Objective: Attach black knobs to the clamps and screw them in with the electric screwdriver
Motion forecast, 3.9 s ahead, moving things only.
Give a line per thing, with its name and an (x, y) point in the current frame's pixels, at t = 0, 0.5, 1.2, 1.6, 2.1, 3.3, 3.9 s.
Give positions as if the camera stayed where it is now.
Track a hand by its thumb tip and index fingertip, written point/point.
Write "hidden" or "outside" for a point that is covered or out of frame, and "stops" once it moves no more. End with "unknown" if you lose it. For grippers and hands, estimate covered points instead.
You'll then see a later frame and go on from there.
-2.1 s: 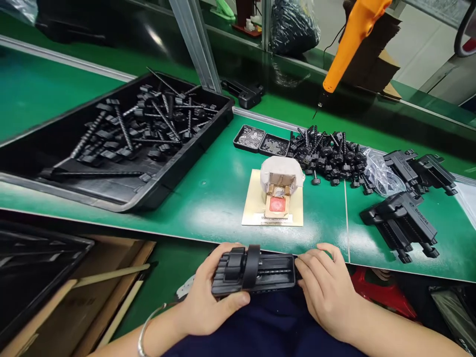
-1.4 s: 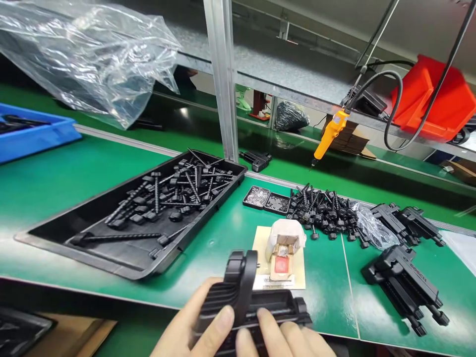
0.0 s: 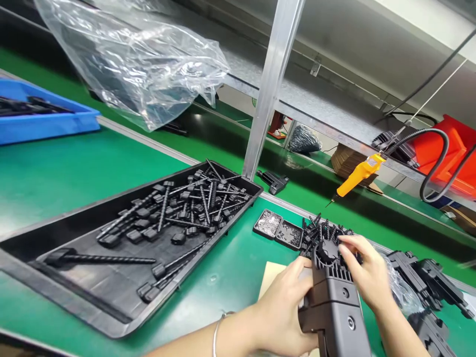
black plastic clamp: (333, 302) (327, 297) (329, 311) (330, 320) (331, 318) (333, 313) (334, 321)
left hand: (322, 336)/(333, 298) (321, 336)/(325, 292) (308, 330)/(331, 296) (311, 328)/(330, 294) (311, 330)/(330, 297) (315, 332)/(328, 304) (313, 326)/(328, 302)
right hand: (337, 250)/(331, 244) (263, 222)/(267, 223) (335, 239)/(337, 250) (339, 293)/(341, 303) (315, 226)/(315, 230) (342, 237)/(337, 242) (334, 296)/(349, 317)

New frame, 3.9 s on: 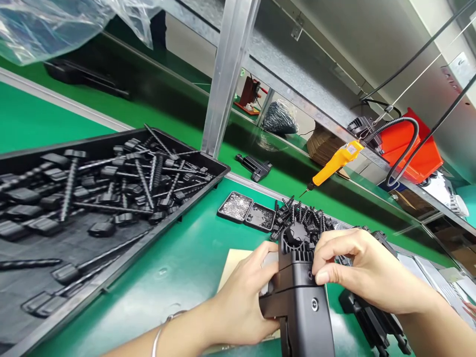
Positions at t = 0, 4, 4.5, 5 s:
left hand: (281, 304)/(297, 280) (278, 299)/(290, 290) (279, 298)/(290, 290) (282, 300)/(296, 285)

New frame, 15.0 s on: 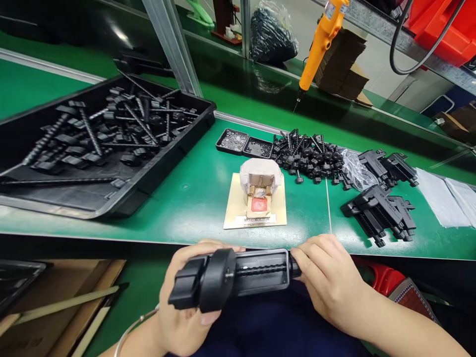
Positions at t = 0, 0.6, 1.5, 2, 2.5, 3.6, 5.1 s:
black plastic clamp: (227, 278) (236, 274) (213, 246) (261, 231) (268, 188) (288, 180) (276, 184)
right hand: (304, 268)/(287, 264) (295, 287)/(291, 282) (272, 259)/(258, 249) (234, 234)/(262, 146) (253, 188)/(257, 161) (220, 141)/(226, 144) (248, 136)/(255, 141)

